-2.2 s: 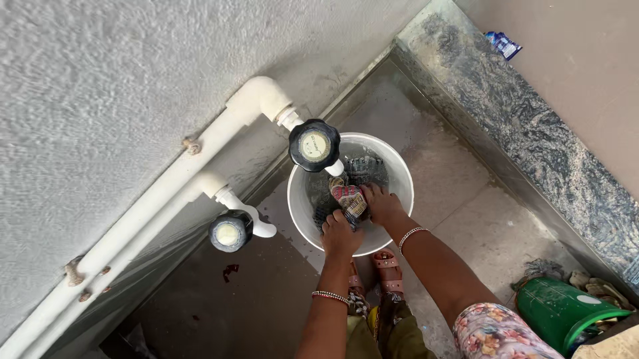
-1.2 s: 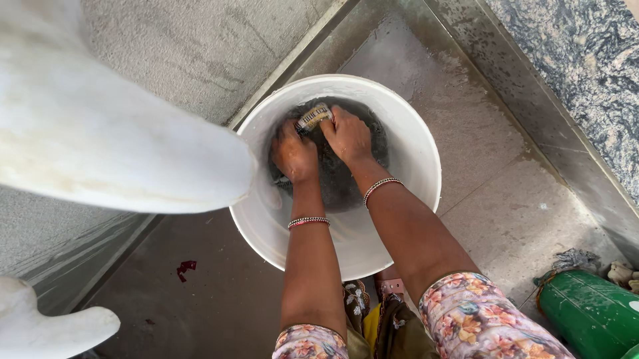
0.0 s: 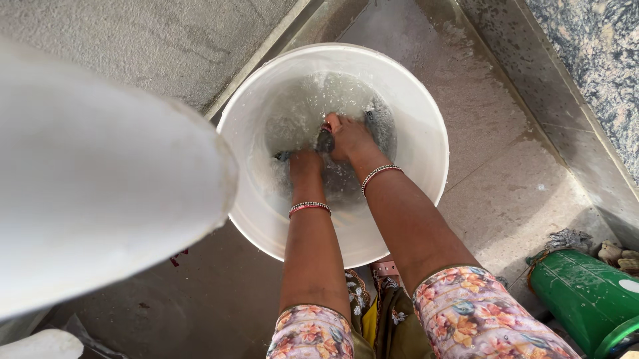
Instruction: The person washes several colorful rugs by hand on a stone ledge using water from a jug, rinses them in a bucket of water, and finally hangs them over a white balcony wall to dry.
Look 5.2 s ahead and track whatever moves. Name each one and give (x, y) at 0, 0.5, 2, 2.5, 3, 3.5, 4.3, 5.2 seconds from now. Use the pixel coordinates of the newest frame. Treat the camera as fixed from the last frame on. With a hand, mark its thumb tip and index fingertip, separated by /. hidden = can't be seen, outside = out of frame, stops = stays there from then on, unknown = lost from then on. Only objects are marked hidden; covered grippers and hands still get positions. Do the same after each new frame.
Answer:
grey striped woven rug: (334, 155) (324, 111) outside hidden hidden hidden hidden hidden
left hand: (317, 151)/(311, 152) (304, 104)/(285, 102) unknown
right hand: (336, 152)/(334, 124) (334, 103)/(345, 81) unknown

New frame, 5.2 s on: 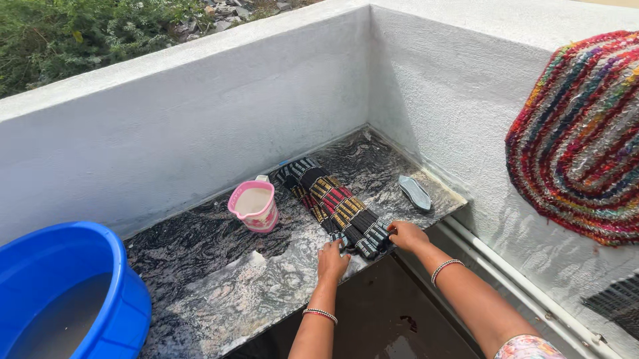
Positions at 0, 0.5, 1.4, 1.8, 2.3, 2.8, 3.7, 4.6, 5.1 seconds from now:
black striped woven rug: (337, 202) (337, 201) (334, 200) (349, 193) (441, 238) outside outside outside outside
left hand: (348, 256)/(340, 241) (343, 252)/(340, 246) (349, 258)/(343, 247) (363, 261)/(338, 242) (365, 261)/(346, 251) (517, 290)/(523, 271) outside outside outside
right hand: (391, 238)/(390, 230) (380, 225)/(385, 215) (370, 231)/(373, 216) (387, 183)/(386, 172) (491, 210)/(486, 188) outside outside outside outside

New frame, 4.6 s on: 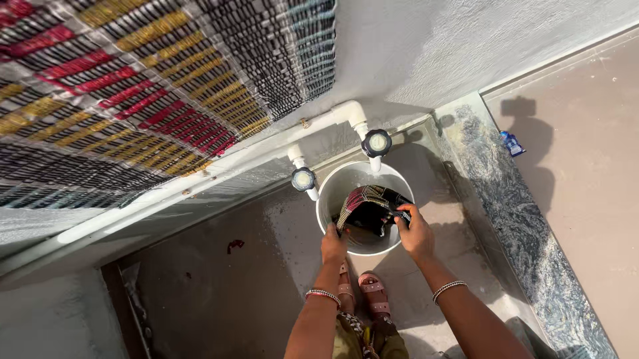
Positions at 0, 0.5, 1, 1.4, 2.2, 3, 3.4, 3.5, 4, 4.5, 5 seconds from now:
black striped woven rug: (367, 209) (370, 183) (371, 187) (365, 177) (375, 194) (372, 183) (366, 191) (369, 189) (363, 185) (366, 182) (371, 185)
left hand: (347, 230)/(335, 227) (357, 210)/(350, 194) (342, 199)/(343, 193) (355, 189)/(353, 182) (366, 188)/(365, 182) (365, 193)/(359, 176) (355, 200)/(354, 196) (358, 187)/(356, 182) (358, 201)/(350, 187) (359, 180)/(352, 176) (361, 198)/(359, 186)
right hand: (397, 219)/(403, 210) (377, 200)/(383, 175) (367, 192)/(376, 173) (367, 179)/(372, 169) (383, 187)/(380, 180) (382, 195)/(378, 180) (379, 190)/(380, 185) (378, 179)/(380, 174) (371, 195)/(372, 177) (370, 182)/(376, 178) (381, 196)/(380, 182)

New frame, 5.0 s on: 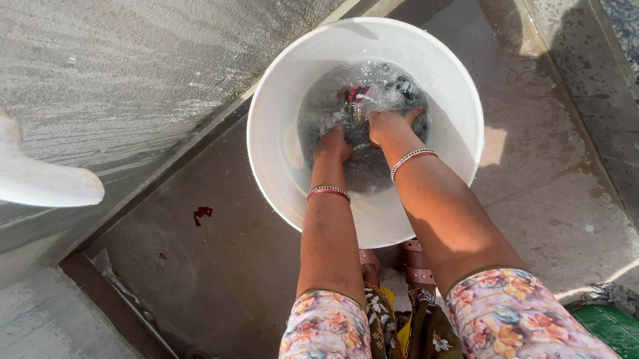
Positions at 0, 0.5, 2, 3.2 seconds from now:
black striped woven rug: (359, 118) (353, 159) hidden hidden
left hand: (348, 144)/(342, 124) (310, 177)/(311, 180) unknown
right hand: (381, 132)/(373, 108) (397, 164)/(405, 143) unknown

